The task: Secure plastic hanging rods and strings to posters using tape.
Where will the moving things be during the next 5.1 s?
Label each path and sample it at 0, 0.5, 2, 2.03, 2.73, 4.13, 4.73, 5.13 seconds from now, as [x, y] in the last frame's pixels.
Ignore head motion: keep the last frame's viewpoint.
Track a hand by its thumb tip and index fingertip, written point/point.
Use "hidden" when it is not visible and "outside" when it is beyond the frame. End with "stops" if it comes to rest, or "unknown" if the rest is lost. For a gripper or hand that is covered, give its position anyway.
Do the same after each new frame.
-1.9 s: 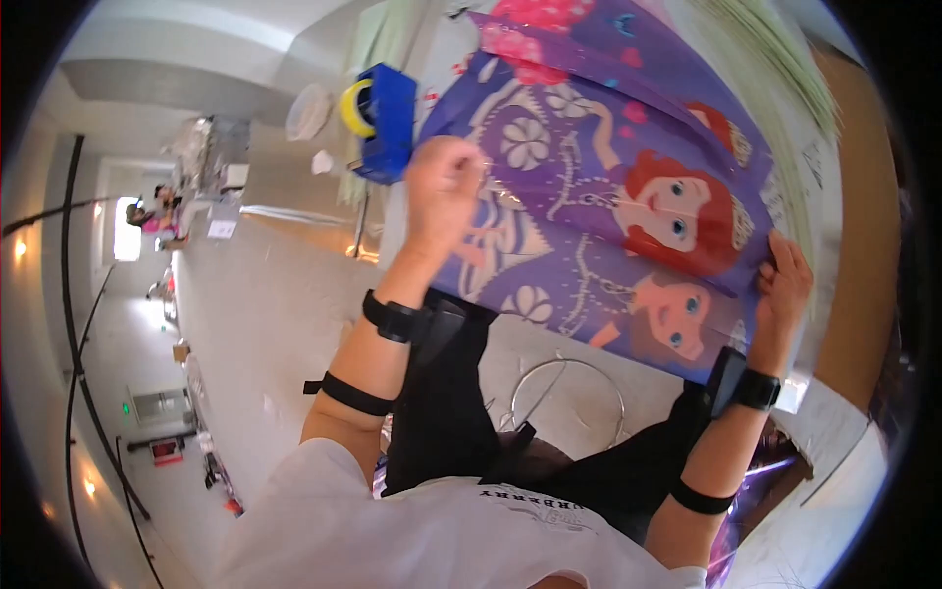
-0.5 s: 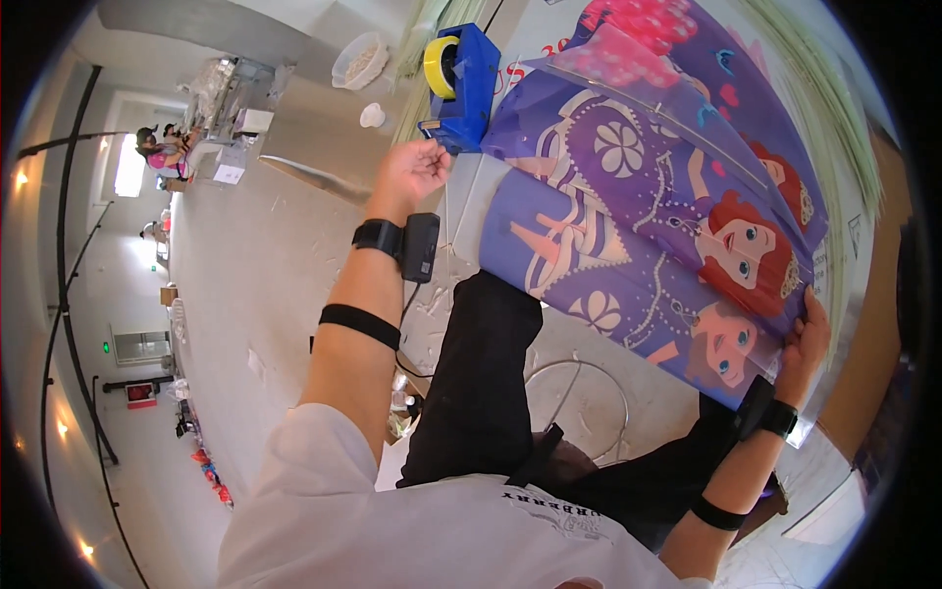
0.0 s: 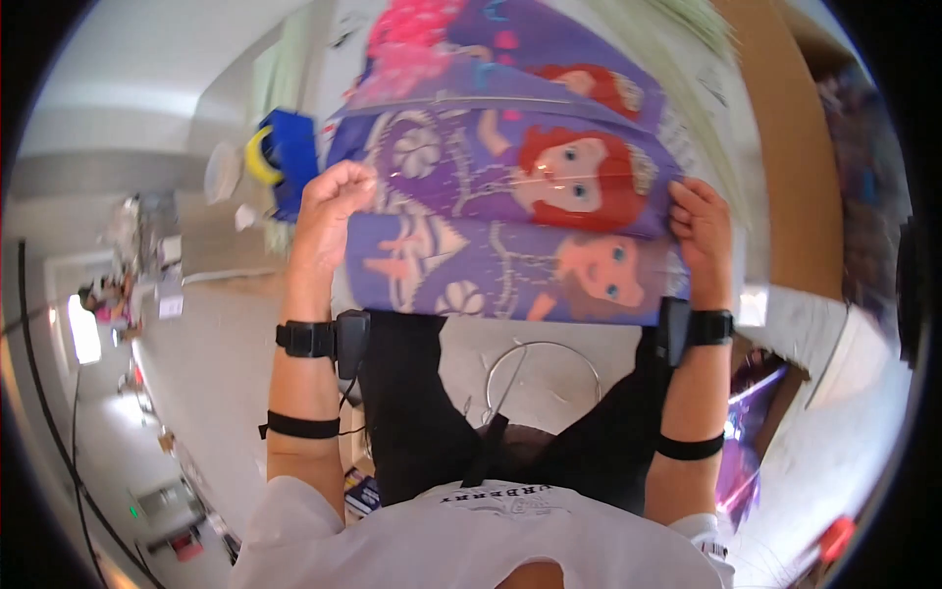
purple princess poster: [493, 165] [548, 166] [562, 159] [565, 158] [579, 165] [515, 154] [520, 113] [489, 100]
left hand: [372, 183]/[372, 182] [682, 175]/[678, 172] [668, 173]/[665, 165] [668, 173]/[666, 165] [669, 176]/[675, 169] [524, 67]/[537, 68] [540, 118]/[523, 82] [528, 103]/[499, 58]
right hand: [675, 184]/[679, 185] [674, 194]/[673, 187] [666, 182]/[664, 184] [666, 184]/[666, 185] [677, 185]/[674, 180] [650, 164]/[653, 185] [649, 118]/[654, 137] [703, 178]/[710, 181]

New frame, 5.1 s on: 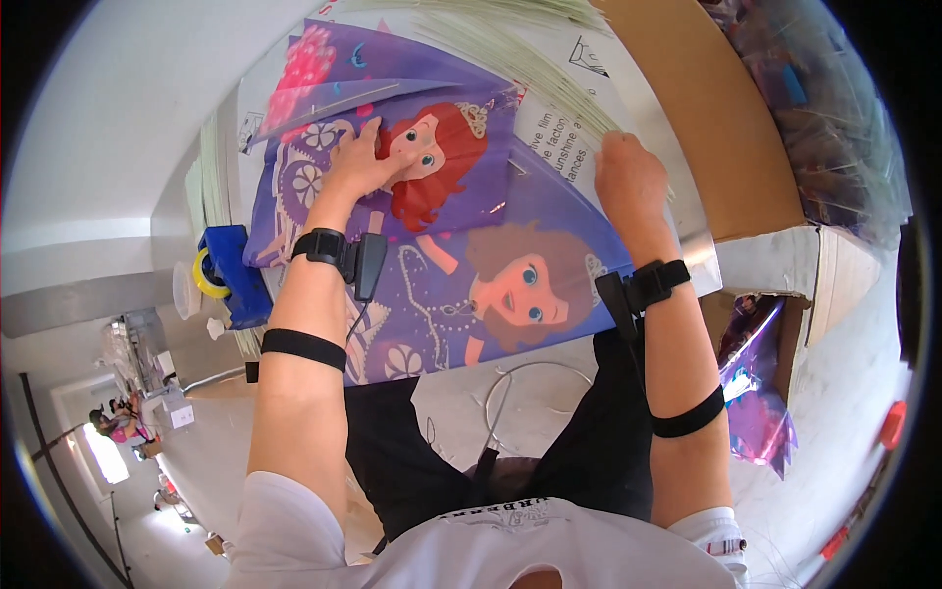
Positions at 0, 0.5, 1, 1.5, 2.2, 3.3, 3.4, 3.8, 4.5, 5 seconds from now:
thin pale plastic rod: hidden [477, 186] [437, 316] [458, 312] [448, 319] [440, 314] [438, 316] [437, 312] [399, 333] [399, 333]
thin pale plastic rod: hidden hidden hidden hidden hidden hidden [276, 365] [276, 365] [291, 351] [303, 430]
left hand: [412, 154]/[376, 118] [497, 284]/[497, 292] [374, 342]/[377, 341] [387, 330]/[389, 327] [410, 329]/[411, 317] [404, 324]/[406, 311] [409, 323]/[409, 308] [404, 321]/[405, 306] [300, 351]/[300, 357] [344, 449]/[347, 453]
right hand: [604, 158]/[612, 158] [502, 313]/[511, 318] [529, 294]/[518, 281] [503, 302]/[495, 293] [504, 300]/[502, 292] [502, 294]/[500, 290] [502, 294]/[502, 290] [500, 290]/[499, 287] [377, 357]/[373, 357] [314, 422]/[323, 427]

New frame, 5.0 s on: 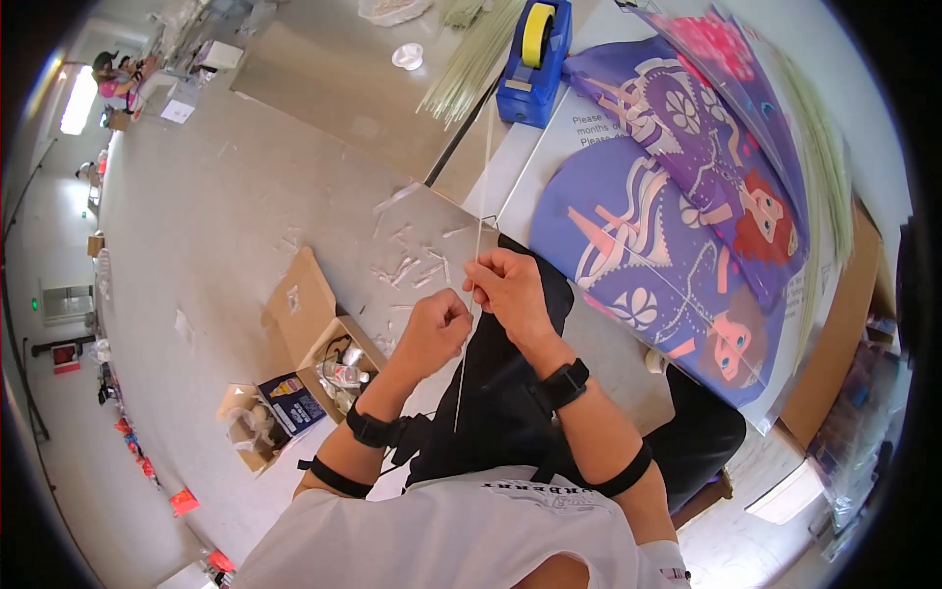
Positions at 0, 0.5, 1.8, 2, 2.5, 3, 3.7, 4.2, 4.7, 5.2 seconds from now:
thin pale plastic rod: [475, 265] [486, 266] [459, 246] [467, 177] [492, 175] stops
strip of clear tape: hidden hidden [452, 340] [473, 308] [478, 279] [475, 272] [474, 267] [465, 251] [525, 288] [691, 311]
left hand: [468, 315]/[464, 322] [483, 124]/[475, 127] [428, 443]/[420, 444] [412, 453]/[404, 454] [414, 452]/[408, 452] [407, 439]/[402, 440] [407, 426]/[402, 428] [403, 414]/[397, 415] [392, 344]/[390, 347] [582, 234]/[575, 231]
right hand: [471, 263]/[471, 275] [480, 267]/[480, 280] [457, 242]/[458, 250] [464, 189]/[468, 196] [526, 114]/[521, 119] [523, 115]/[526, 117] [528, 95]/[529, 100] [519, 103]/[523, 105] [730, 193]/[731, 189] [783, 416]/[782, 420]

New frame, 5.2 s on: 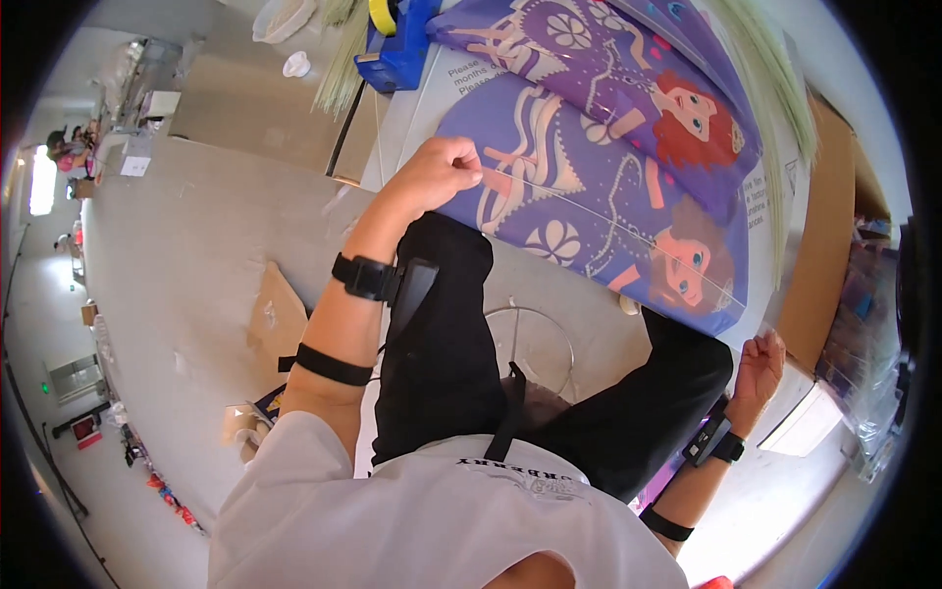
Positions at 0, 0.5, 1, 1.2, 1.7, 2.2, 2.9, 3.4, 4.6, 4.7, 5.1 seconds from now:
purple princess poster: [603, 218] [603, 218] [603, 218] [603, 218] [603, 218] [603, 218] [603, 218] [603, 218] [667, 238] [681, 233] [700, 236]
thin pale plastic rod: [621, 227] [621, 227] [621, 227] [621, 227] [621, 227] [621, 227] [621, 227] [621, 227] [662, 242] [660, 241] hidden
strip of clear tape: [626, 236] [640, 238] [639, 238] [638, 238] [621, 231] [621, 233] [619, 232] [623, 233] [649, 235] hidden hidden
left hand: [477, 180]/[470, 180] [459, 159]/[458, 160] [451, 159]/[453, 158] [453, 160]/[455, 160] [458, 161]/[458, 160] [478, 168]/[473, 168] [484, 162]/[475, 160] [468, 161]/[458, 152] [738, 298]/[759, 295] [739, 299]/[756, 299] [740, 301]/[748, 300]
right hand: [775, 338]/[776, 343] [745, 313]/[746, 319] [737, 306]/[737, 315] [735, 305]/[737, 315] [731, 302]/[735, 313] [740, 305]/[740, 315] stops

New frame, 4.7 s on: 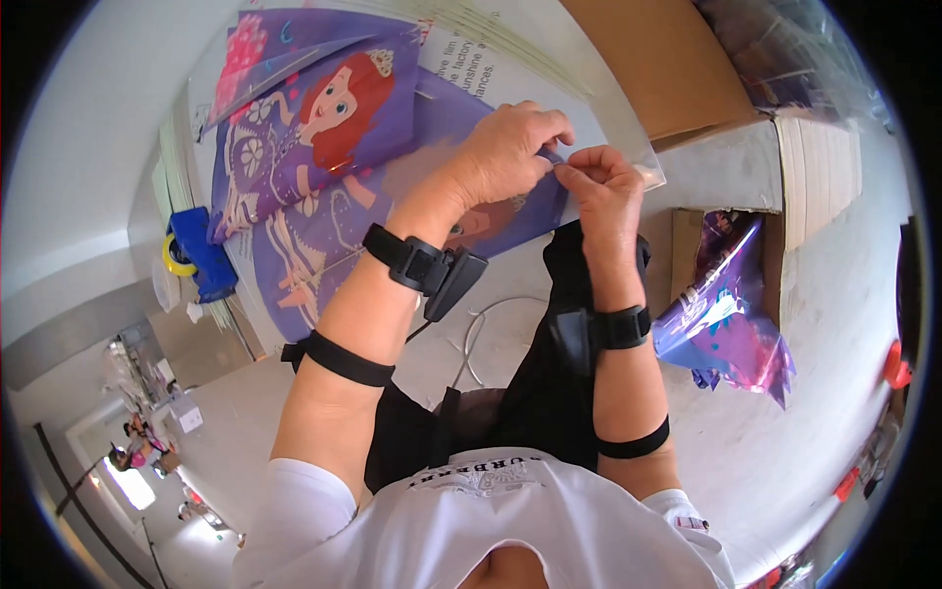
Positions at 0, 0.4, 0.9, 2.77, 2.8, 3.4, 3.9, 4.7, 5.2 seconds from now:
thin pale plastic rod: [361, 247] hidden hidden [448, 205] stops
left hand: [546, 160]/[564, 136] [542, 163]/[555, 150] [544, 158]/[545, 150] [533, 161]/[533, 140] [533, 161]/[532, 140] [529, 165]/[522, 150] [534, 158]/[534, 150] [525, 164]/[522, 157] [529, 167]/[523, 162]
right hand: [563, 165]/[570, 165] [556, 167]/[565, 168] [557, 169]/[559, 167] [548, 162]/[556, 174] [547, 163]/[555, 175] [549, 165]/[554, 176] [542, 164]/[538, 169] [557, 168]/[548, 166] [570, 163]/[565, 159]

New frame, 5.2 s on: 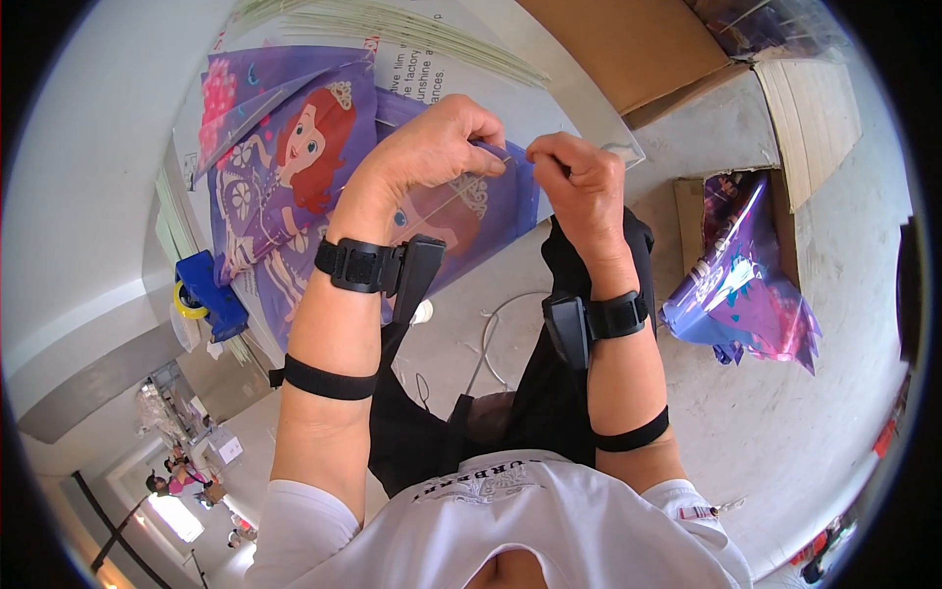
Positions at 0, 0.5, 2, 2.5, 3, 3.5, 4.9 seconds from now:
purple princess poster: [346, 243] [347, 241] [328, 247] [353, 275] [360, 278] [350, 280] [297, 218]
thin pale plastic rod: [419, 224] [418, 223] [402, 231] [373, 259] [388, 257] [379, 257] [317, 199]
strip of clear tape: [419, 224] [418, 223] [402, 231] [373, 259] [388, 257] [379, 257] [317, 199]
left hand: [496, 171]/[490, 166] [500, 168]/[509, 158] [494, 167]/[496, 147] [485, 237]/[465, 208] [431, 246]/[382, 220] [422, 265]/[370, 238] [270, 126]/[280, 110]
right hand: [538, 159]/[533, 155] [525, 157]/[521, 171] [511, 161]/[509, 169] [522, 148]/[527, 158] [532, 145]/[538, 161] [477, 242]/[504, 258] [452, 131]/[439, 111]

